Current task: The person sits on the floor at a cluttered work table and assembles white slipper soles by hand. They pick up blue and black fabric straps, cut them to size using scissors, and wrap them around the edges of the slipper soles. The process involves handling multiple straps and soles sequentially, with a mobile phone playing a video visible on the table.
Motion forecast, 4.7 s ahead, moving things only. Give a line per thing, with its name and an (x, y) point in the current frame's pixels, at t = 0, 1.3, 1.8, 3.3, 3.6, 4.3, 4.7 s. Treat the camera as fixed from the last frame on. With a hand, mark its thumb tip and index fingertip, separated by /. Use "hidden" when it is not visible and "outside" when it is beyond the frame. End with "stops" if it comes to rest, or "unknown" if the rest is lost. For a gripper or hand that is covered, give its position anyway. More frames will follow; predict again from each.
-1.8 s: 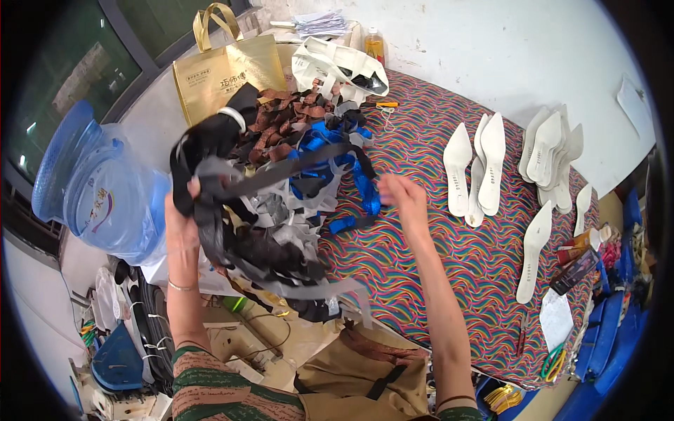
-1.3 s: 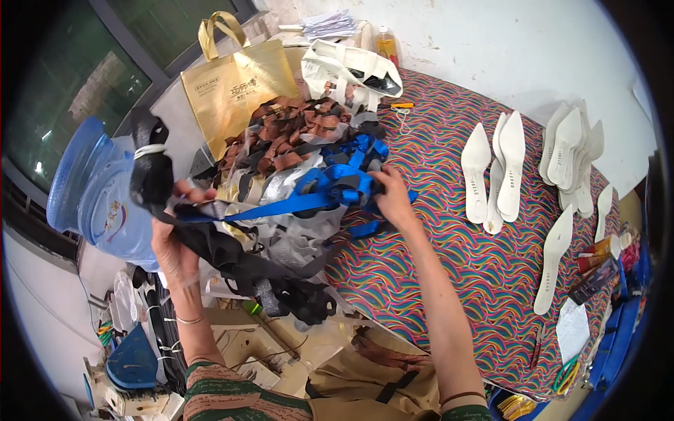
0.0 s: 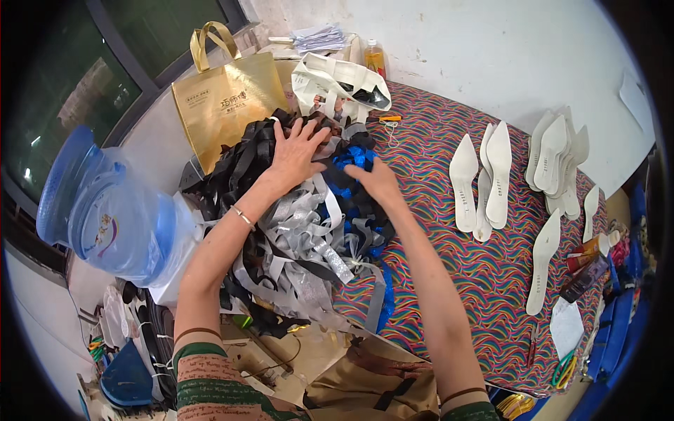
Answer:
bundle of black fabric straps: (244, 163) (231, 189) stops
bundle of blue glitter straps: (356, 200) (503, 289) (408, 334) outside outside outside (436, 357)
left hand: (319, 161)/(325, 126) (293, 254)/(318, 230) (268, 245)/(298, 237) (499, 304)/(493, 232) (440, 266)/(445, 232) (429, 279)/(442, 236) (352, 277)/(349, 239)
right hand: (354, 170)/(368, 167) (548, 278)/(562, 268) (475, 279)/(489, 262) (537, 271)/(531, 213) (522, 282)/(541, 234) (457, 281)/(479, 267) (466, 291)/(477, 264)

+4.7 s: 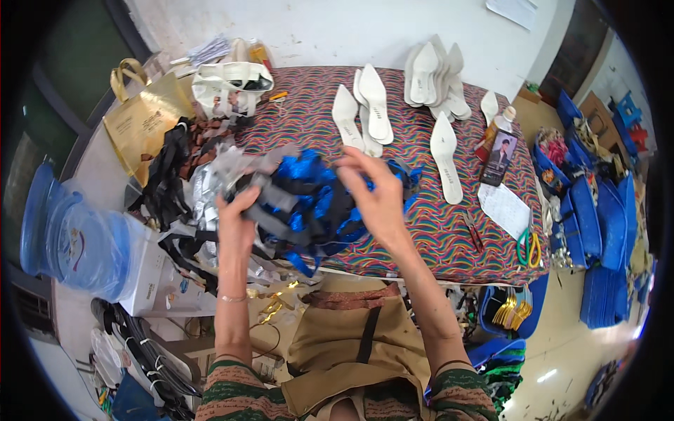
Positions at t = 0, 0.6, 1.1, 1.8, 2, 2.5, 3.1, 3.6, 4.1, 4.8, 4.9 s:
bundle of blue glitter straps: (311, 200) (340, 223) (372, 243) (368, 267) (366, 273) (328, 249) (333, 243) (349, 229) (387, 264) (402, 260) (403, 259)
left hand: (255, 192)/(248, 170) (316, 324)/(326, 306) (336, 340)/(360, 330) (356, 237)/(353, 206) (389, 249)/(391, 217) (297, 175)/(312, 145) (221, 113)/(232, 94) (225, 121)/(242, 119) (386, 203)/(376, 153) (412, 203)/(411, 175) (413, 202)/(412, 179)
right hand: (346, 174)/(347, 152) (389, 200)/(394, 176) (418, 210)/(415, 199) (423, 216)/(408, 203) (407, 220)/(405, 204) (427, 247)/(435, 224) (467, 206)/(468, 195) (473, 196)/(468, 193) (419, 243)/(449, 203) (443, 213)/(432, 197) (441, 215)/(432, 198)

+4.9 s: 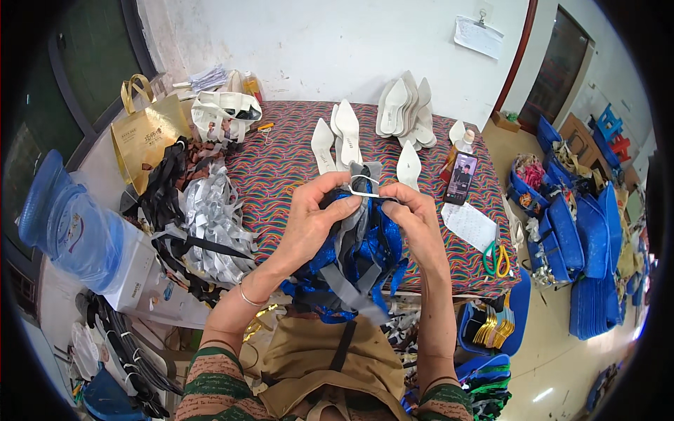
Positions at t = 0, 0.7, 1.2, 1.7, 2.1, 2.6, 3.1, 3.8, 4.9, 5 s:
bundle of blue glitter straps: (353, 247) (348, 244) (330, 182) (264, 152) (282, 177) (273, 163) (244, 177) (277, 213) (237, 161) (235, 156)
left hand: (357, 199)/(358, 183) (359, 178)/(355, 163) (307, 72)/(292, 63) (180, 38)/(171, 43) (180, 44)/(181, 43) (212, 36)/(221, 33) (133, 44)/(139, 42) (101, 98)/(101, 79) (154, 11)/(153, 9) (151, 10)/(150, 9)
right hand: (383, 211)/(377, 199) (383, 187)/(394, 166) (397, 250)/(401, 228) (463, 307)/(466, 298) (481, 305)/(480, 299) (345, 252)/(342, 234) (402, 281)/(401, 268) (505, 323)/(507, 318) (337, 277)/(333, 256) (304, 244)/(303, 222)

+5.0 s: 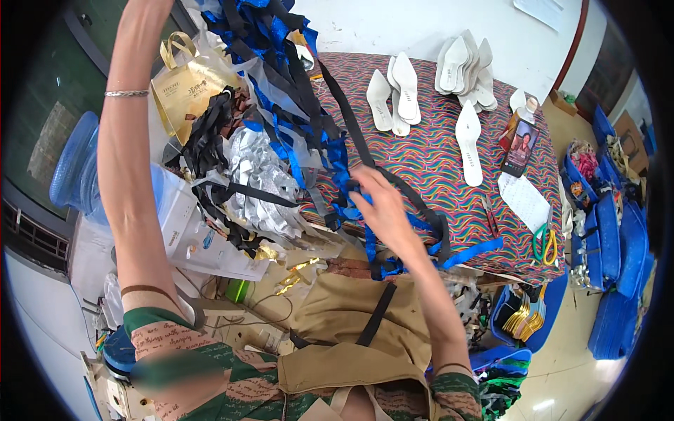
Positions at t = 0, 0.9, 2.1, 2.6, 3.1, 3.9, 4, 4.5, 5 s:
bundle of blue glitter straps: (284, 100) (241, 122) (267, 109) (280, 83) (307, 102) (315, 114) (318, 112) (265, 97) (263, 110)
left hand: outside (103, 7)/(107, 0) outside unknown
right hand: (355, 195)/(356, 172) (428, 278)/(427, 273) (500, 163)/(495, 151) (337, 191)/(344, 161) (375, 225)/(384, 214) (468, 233)/(463, 224) (471, 226)/(466, 215) (382, 213)/(399, 189) (380, 226)/(381, 215)

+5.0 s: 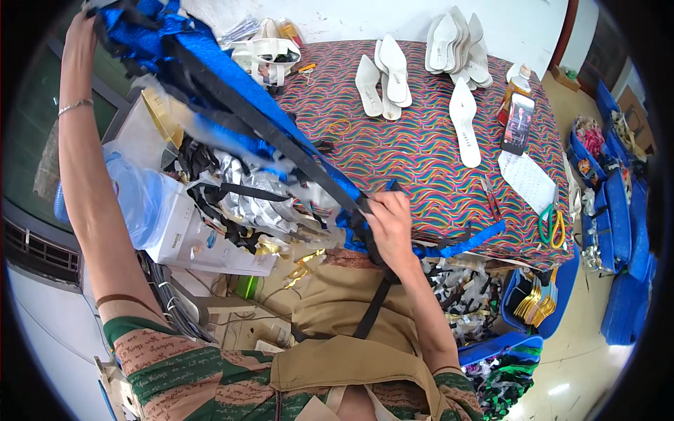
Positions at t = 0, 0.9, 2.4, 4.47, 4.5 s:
bundle of blue glitter straps: (237, 111) (311, 143) (323, 144) (262, 145) (269, 145)
small bunch of blue and black straps: hidden hidden (476, 124) (445, 285) (444, 287)
left hand: (93, 28)/(100, 22) (276, 51)/(286, 13) (225, 36)/(241, 29) (245, 69)/(237, 61) (255, 65)/(246, 53)
right hand: (368, 214)/(368, 204) (379, 103)/(376, 79) (558, 128)/(555, 120) (586, 375)/(585, 375) (582, 369)/(579, 371)

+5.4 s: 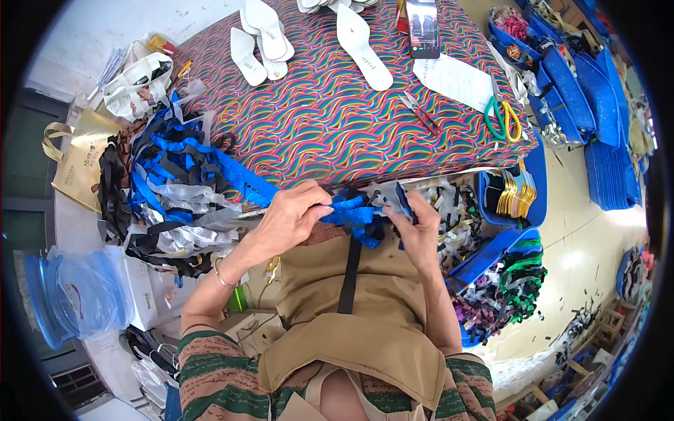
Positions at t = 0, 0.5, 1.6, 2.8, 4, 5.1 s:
small bunch of blue and black straps: (353, 214) (360, 196) (316, 189) (327, 213) (342, 209) (336, 206)
green and yellow scissors: (502, 117) (502, 117) (502, 117) (502, 117) (502, 117) (427, 218)
left hand: (328, 213)/(325, 204) (335, 190)/(338, 177) (254, 131)/(261, 116) (329, 193)/(327, 173) (350, 176)/(351, 173) (341, 174)/(347, 164)
right hand: (390, 212)/(392, 202) (388, 185)/(389, 178) (283, 297)/(287, 284) (350, 161)/(337, 148) (435, 118)/(431, 112) (399, 224)/(411, 169)

